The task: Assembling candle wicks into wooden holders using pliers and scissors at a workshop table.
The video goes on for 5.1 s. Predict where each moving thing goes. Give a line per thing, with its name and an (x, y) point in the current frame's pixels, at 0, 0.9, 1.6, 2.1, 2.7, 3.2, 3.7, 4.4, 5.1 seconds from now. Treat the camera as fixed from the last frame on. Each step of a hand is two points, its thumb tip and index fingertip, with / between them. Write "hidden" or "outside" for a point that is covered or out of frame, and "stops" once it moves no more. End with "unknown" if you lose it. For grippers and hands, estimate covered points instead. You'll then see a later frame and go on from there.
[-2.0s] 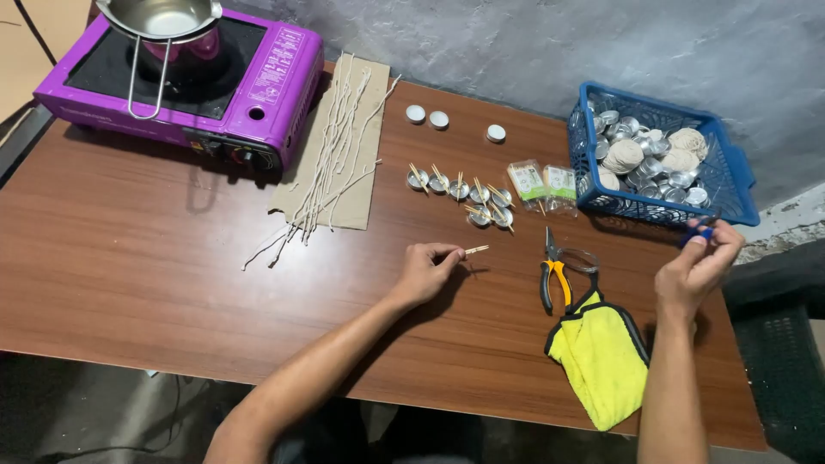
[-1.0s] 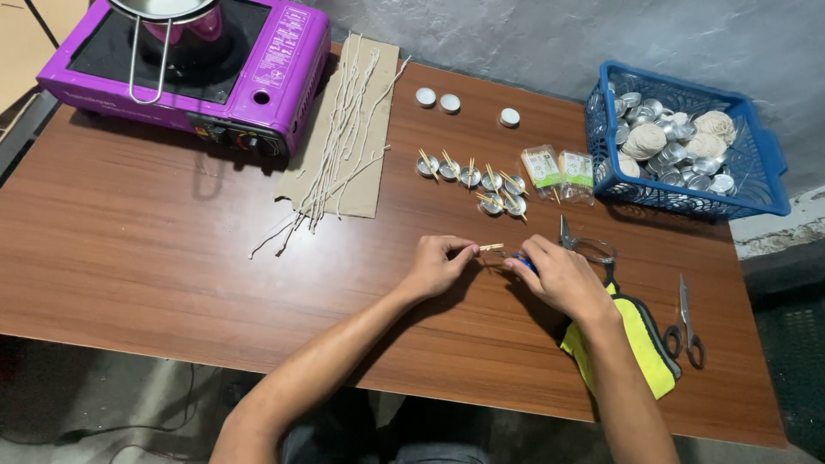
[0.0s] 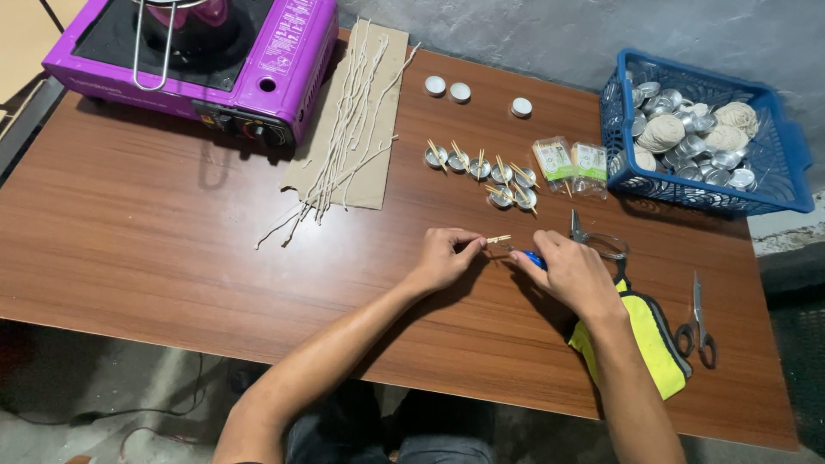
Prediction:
wooden toothpick wick holder with wick: (496, 238) (492, 233) (494, 233) (493, 232) (494, 234) (495, 250) (483, 250) stops
blue-handled flush cutters: (532, 259) (598, 244) (674, 255) (689, 224) (626, 239) (634, 246) stops
clear plastic cover: (607, 245) hidden (645, 240) (661, 237) (684, 235) stops
left hand: (484, 241)/(489, 240) (478, 237)/(484, 235) (481, 237)/(484, 237) (480, 236)/(485, 237) (480, 237)/(487, 235) (479, 250)/(486, 249) (470, 242)/(470, 253) stops
right hand: (512, 257)/(543, 260) (584, 238)/(610, 251) (632, 241)/(675, 260) (658, 212)/(695, 225) (611, 232)/(637, 234) (546, 238)/(540, 232) (496, 250)/(490, 247) (498, 250)/(491, 249) (491, 254)/(485, 248)

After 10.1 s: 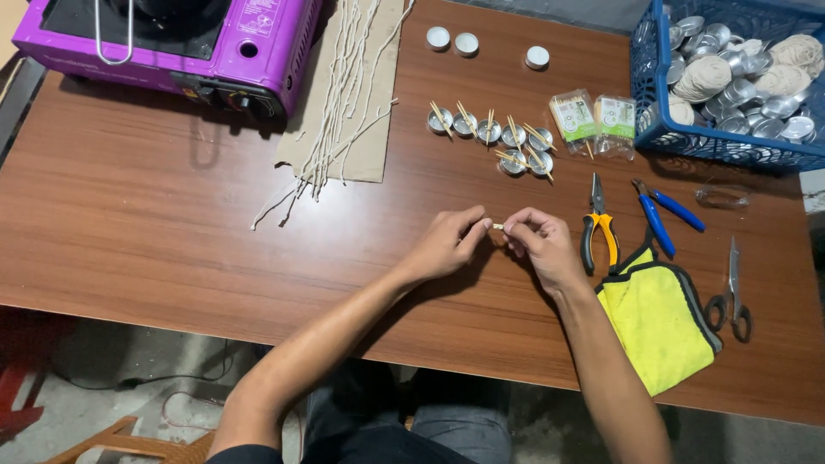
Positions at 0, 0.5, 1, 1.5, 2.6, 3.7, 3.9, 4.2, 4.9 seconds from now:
wooden toothpick wick holder with wick: (498, 226) (502, 226) (492, 207) (492, 210) (494, 216) stops
yellow and black needle-nose pliers: (598, 219) (598, 219) (598, 220) (597, 218) (521, 282) (506, 277) stops
left hand: (488, 222)/(478, 237) (488, 222)/(479, 242) (475, 206)/(468, 229) (476, 207)/(462, 230) (478, 213)/(466, 238) stops
right hand: (506, 226)/(504, 227) (510, 226)/(508, 229) (583, 203)/(599, 210) (591, 225)/(598, 242) (526, 292)/(510, 297) (506, 289)/(501, 297) (505, 291)/(501, 290) (497, 287)/(485, 280) (491, 288)/(482, 290)

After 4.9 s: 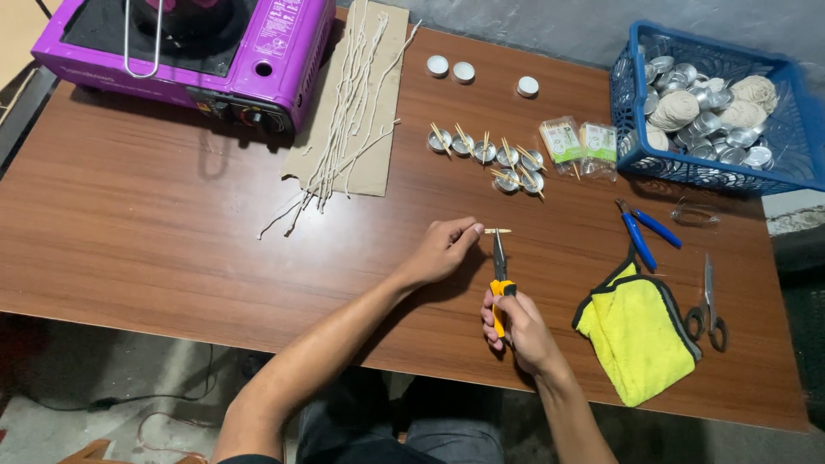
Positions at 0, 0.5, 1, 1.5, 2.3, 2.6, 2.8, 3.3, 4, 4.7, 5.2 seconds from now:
wooden toothpick wick holder with wick: (496, 231) (495, 229) (498, 231) (498, 232) (495, 234) (495, 231) (492, 231) (491, 242) (473, 219) (478, 225) (478, 225)
yellow and black needle-nose pliers: (501, 286) (501, 284) (502, 286) (505, 286) (501, 286) (503, 287) (521, 289) (552, 270) (529, 227) (525, 238) (527, 238)
left hand: (482, 229)/(469, 248) (481, 227)/(468, 249) (482, 227)/(467, 249) (484, 230)/(469, 250) (483, 231)/(469, 250) (481, 226)/(465, 247) (477, 226)/(460, 245) (476, 235)/(460, 252) (459, 213)/(455, 233) (460, 218)/(453, 237) (462, 219)/(454, 238)
right hand: (493, 297)/(483, 299) (500, 306)/(489, 278) (503, 296)/(488, 306) (508, 294)/(488, 316) (496, 295)/(484, 304) (503, 297)/(487, 298) (530, 304)/(509, 305) (553, 283)/(543, 288) (520, 246)/(541, 239) (513, 253)/(535, 253) (516, 252)/(539, 255)

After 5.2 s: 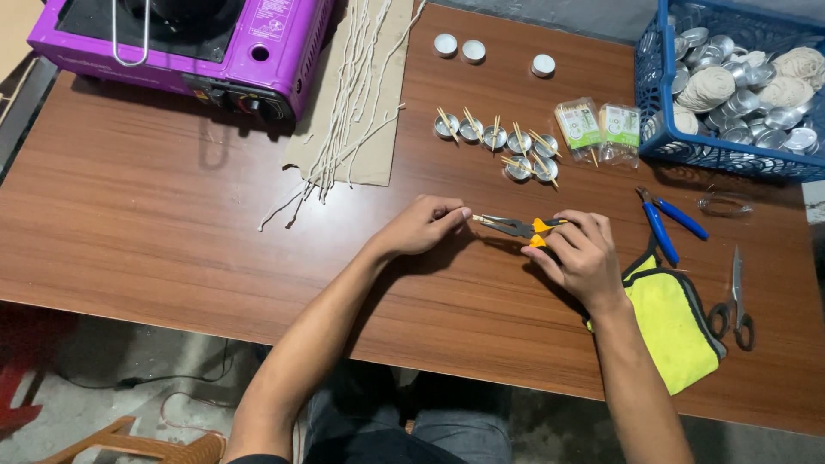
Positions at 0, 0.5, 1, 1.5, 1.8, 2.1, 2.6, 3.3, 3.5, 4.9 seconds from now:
right hand: (524, 247)/(549, 250) (523, 247)/(549, 250) (525, 247)/(549, 251) (523, 249)/(545, 219) (523, 251)/(545, 225) (526, 250)/(547, 227) (526, 249)/(548, 228) (528, 247)/(548, 226) (527, 245)/(547, 221) (535, 245)/(560, 244)

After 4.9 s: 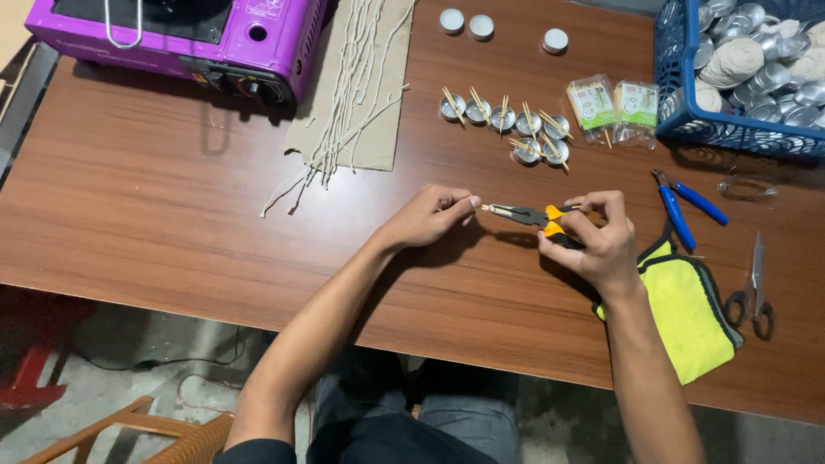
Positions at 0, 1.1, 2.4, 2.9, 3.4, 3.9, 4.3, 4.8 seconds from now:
wooden toothpick wick holder with wick: (494, 210) (493, 188) (506, 208) (506, 209) (506, 208) (505, 210) (502, 208) (498, 204)
yellow and black needle-nose pliers: (550, 220) (574, 202) (514, 259) (516, 256) (514, 255) (512, 256) stops
left hand: (476, 202)/(465, 226) (476, 191)/(473, 212) (488, 210)/(479, 230) (490, 212)/(480, 232) (490, 212)/(479, 232) (491, 212)/(477, 231) (488, 208)/(476, 230) (482, 202)/(469, 227)
right hand: (543, 231)/(570, 229) (570, 224)/(563, 228) (522, 267)/(522, 292) (527, 263)/(526, 288) (525, 262)/(512, 287) (520, 263)/(498, 269) (517, 260)/(497, 267) (518, 263)/(494, 256)

